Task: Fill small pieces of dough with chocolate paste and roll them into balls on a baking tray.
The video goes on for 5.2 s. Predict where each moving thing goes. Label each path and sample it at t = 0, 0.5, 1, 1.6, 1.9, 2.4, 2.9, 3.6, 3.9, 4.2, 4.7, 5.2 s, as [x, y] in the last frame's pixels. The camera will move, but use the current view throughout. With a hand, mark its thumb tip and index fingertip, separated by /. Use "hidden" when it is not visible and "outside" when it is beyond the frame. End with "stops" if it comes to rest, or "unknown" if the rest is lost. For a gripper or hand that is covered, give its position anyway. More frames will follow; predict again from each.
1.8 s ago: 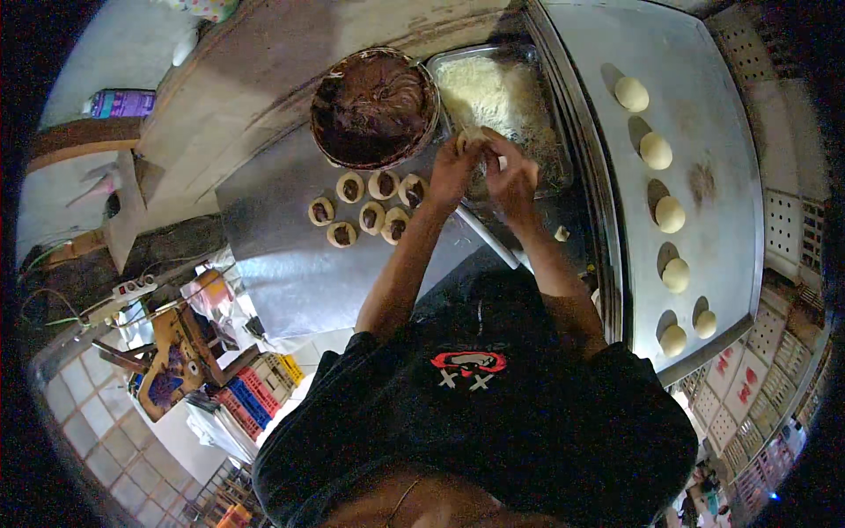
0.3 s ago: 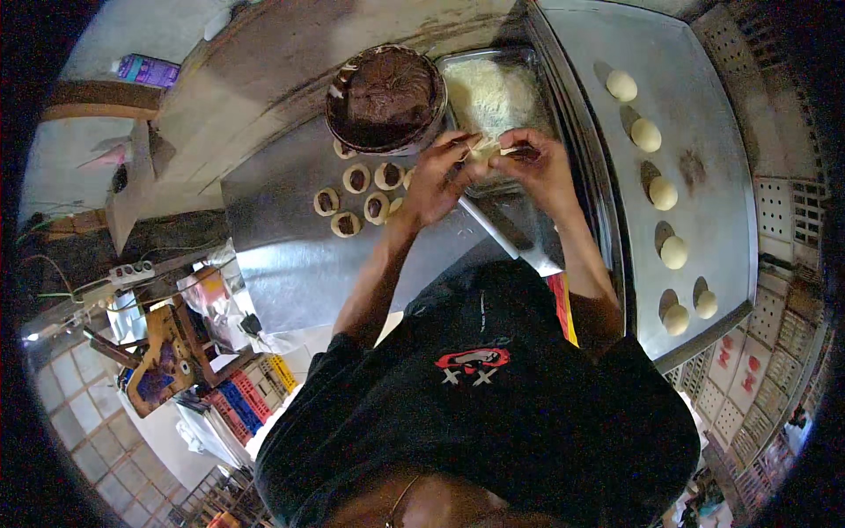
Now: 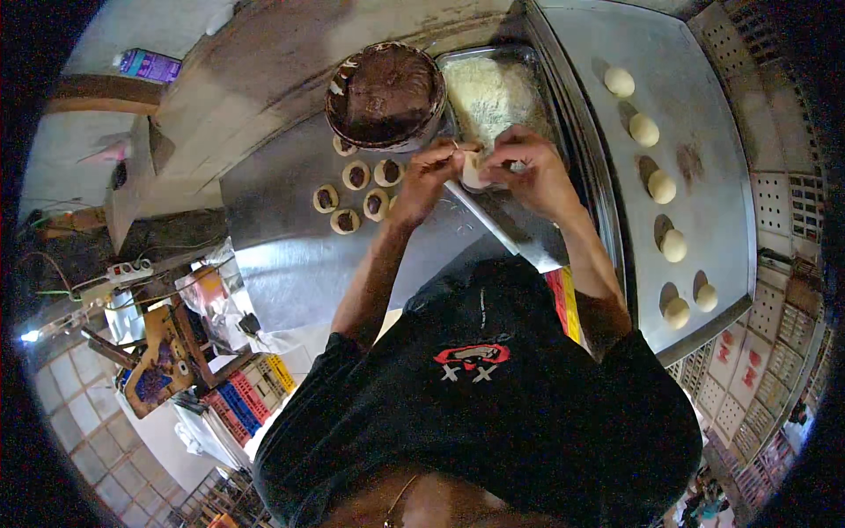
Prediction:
chocolate-filled dough piece: [473, 168] [459, 170] [443, 182] [442, 245] [452, 258] [483, 278] [584, 279] [708, 236] stops
chocolate-filled dough piece: [395, 205] [395, 205] [395, 205] [395, 205] [395, 205] [395, 205] [395, 205] [395, 205] [395, 205] [402, 209] [398, 213] [461, 155]
left hand: [469, 163]/[473, 152] [453, 177]/[452, 154] [437, 193]/[438, 160] [427, 206]/[449, 209] [443, 216]/[466, 219] [490, 243]/[503, 246] [578, 269]/[579, 285] [417, 235]/[404, 212] [395, 240]/[384, 227] [403, 223]/[397, 213] [391, 231]/[395, 194] [447, 148]/[464, 140]
right hand: [490, 169]/[489, 155] [465, 179]/[465, 162] [450, 192]/[449, 178] [443, 268]/[441, 259] [460, 275]/[453, 268] [499, 291]/[495, 284] [581, 291]/[590, 268] [702, 235]/[724, 226] [583, 184]/[597, 167] [483, 152]/[495, 127] [502, 171]/[505, 145] [494, 139]/[495, 134]

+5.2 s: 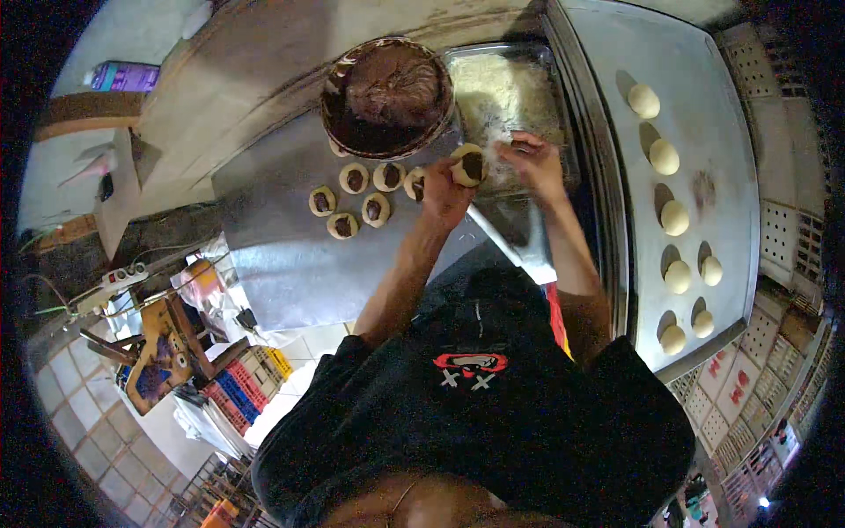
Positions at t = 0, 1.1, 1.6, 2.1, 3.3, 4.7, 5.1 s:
chocolate-filled dough piece: [467, 165] [492, 143] [482, 149] [488, 178] [443, 261] [475, 298] [502, 308]
left hand: [453, 157]/[470, 147] [490, 155]/[493, 141] [467, 148]/[473, 131] [491, 200]/[487, 161] [444, 252]/[443, 229] [465, 257]/[483, 269] [498, 262]/[522, 273]
right hand: [503, 149]/[504, 142] [498, 163]/[505, 143] [505, 177]/[504, 153] [510, 192]/[506, 172] [455, 254]/[452, 245] [489, 322]/[487, 313] [526, 334]/[520, 329]

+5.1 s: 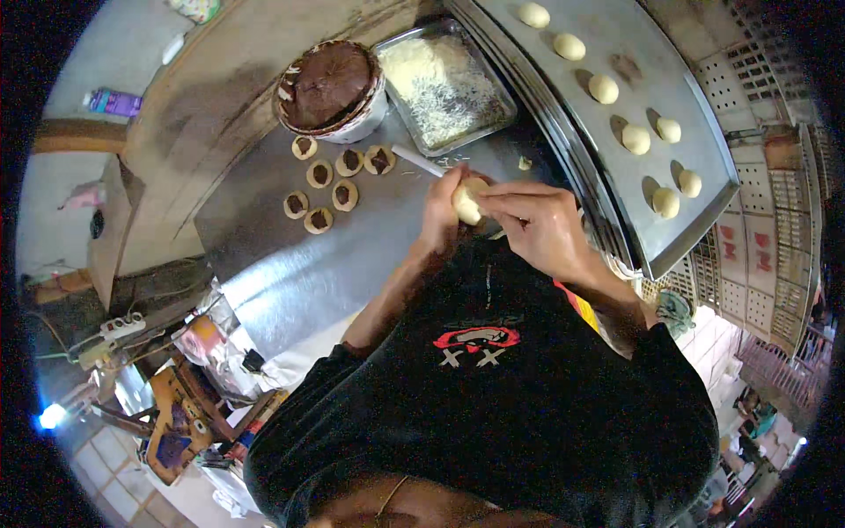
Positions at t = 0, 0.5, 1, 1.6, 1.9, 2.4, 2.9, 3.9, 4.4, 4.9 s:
chocolate-filled dough piece: [469, 201] [592, 162] [643, 78] [645, 81] [643, 80] stops
chocolate-filled dough piece: [318, 220] [318, 220] [318, 220] [318, 220] [318, 220] [331, 229] [355, 190] [425, 96] [426, 96] [421, 83]
left hand: [448, 159]/[479, 171] [572, 145]/[589, 152] [407, 199]/[397, 177] [304, 259]/[293, 244] [306, 227]/[307, 224] [326, 243]/[314, 229] [335, 201]/[343, 177] [430, 98]/[429, 96] [430, 98]/[432, 90] [431, 86]/[427, 77]
right hand: [498, 205]/[487, 199] [592, 168]/[594, 147] [642, 75]/[642, 76] [634, 82]/[639, 69] [578, 31]/[588, 7] [424, 107]/[408, 90] [454, 133]/[471, 110] [444, 105]/[438, 86] [441, 110]/[444, 99] [443, 103]/[440, 83]

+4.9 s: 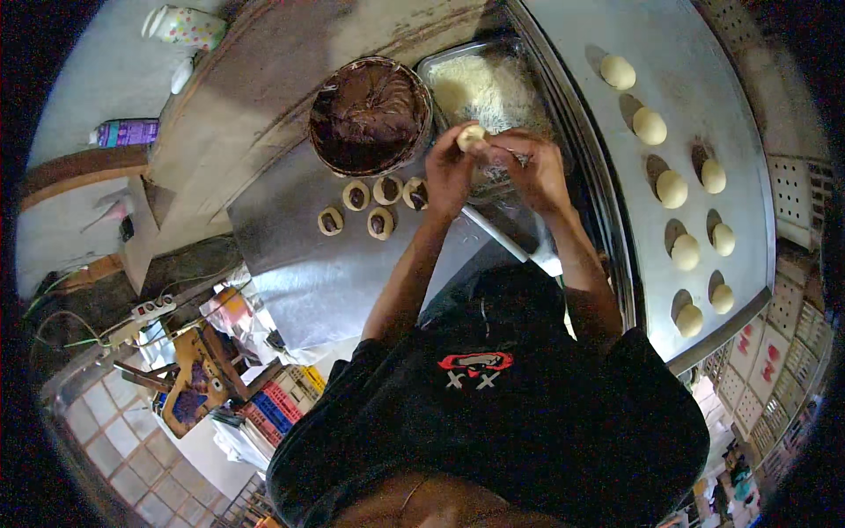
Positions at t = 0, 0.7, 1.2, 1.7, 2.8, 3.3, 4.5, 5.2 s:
chocolate-filled dough piece: [471, 137] [480, 179] [479, 205] [465, 241] [461, 295] [457, 306] [589, 237] [692, 107]
left hand: [482, 145]/[479, 127] [481, 193]/[478, 162] [475, 218]/[471, 195] [459, 238]/[471, 214] [449, 246]/[484, 267] [443, 261]/[475, 267] [560, 229]/[596, 245] [362, 255]/[353, 245]
right hand: [494, 165]/[493, 139] [500, 187]/[502, 170] [494, 214]/[489, 194] [478, 238]/[476, 223] [478, 302]/[466, 297] [477, 322]/[470, 316] [585, 241]/[588, 213] [690, 105]/[698, 89]

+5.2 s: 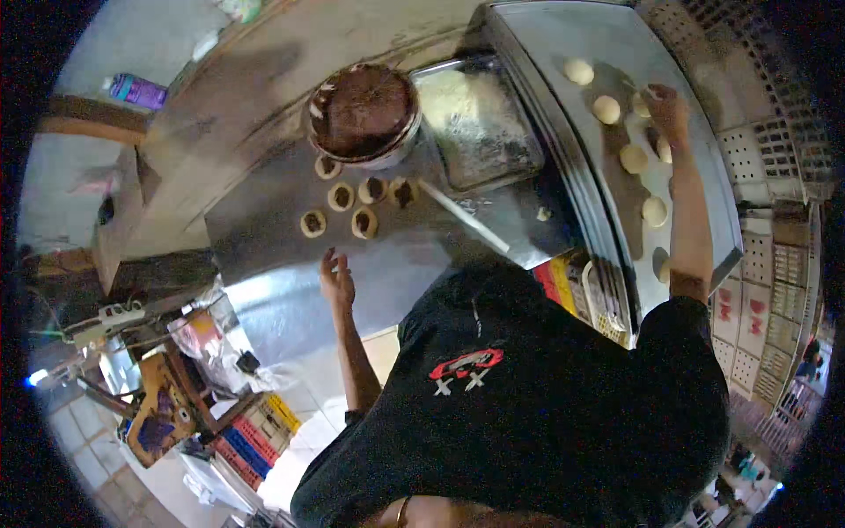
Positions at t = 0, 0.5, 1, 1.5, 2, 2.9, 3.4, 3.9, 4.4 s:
chocolate-filled dough piece: [364, 223] [365, 218] [347, 230] [398, 195] [434, 156] [455, 134] [466, 124] [458, 130] [456, 154]
left hand: [345, 255]/[335, 247] [362, 232]/[354, 222] [336, 257]/[341, 228] [383, 213]/[396, 194] [418, 160]/[433, 150] [455, 143]/[454, 133] [463, 146]/[461, 132] [446, 134]/[443, 126] [449, 161]/[445, 143]
right hand: [642, 101]/[648, 88] [472, 82]/[484, 58] [482, 154]/[477, 130] [487, 159]/[486, 152] [483, 148]/[488, 140] [470, 144]/[468, 133] [476, 141]/[479, 130] [475, 157]/[475, 136] [466, 165]/[464, 153]

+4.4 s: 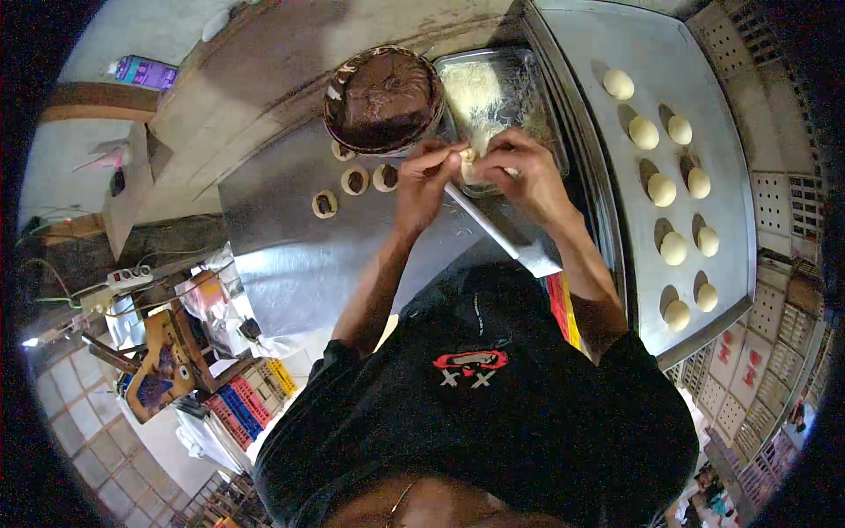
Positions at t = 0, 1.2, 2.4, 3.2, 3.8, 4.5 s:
chocolate-filled dough piece: [471, 165] [431, 213] [400, 262] [422, 275] [547, 204] [667, 85]
left hand: [466, 166]/[464, 145] [428, 222]/[426, 192] [381, 231]/[399, 226] [408, 238]/[439, 248] [515, 199]/[561, 224] [326, 240]/[302, 228]
right hand: [483, 174]/[482, 160] [449, 216]/[436, 204] [404, 282]/[392, 274] [436, 292]/[425, 291] [544, 213]/[547, 179] [664, 86]/[672, 78]

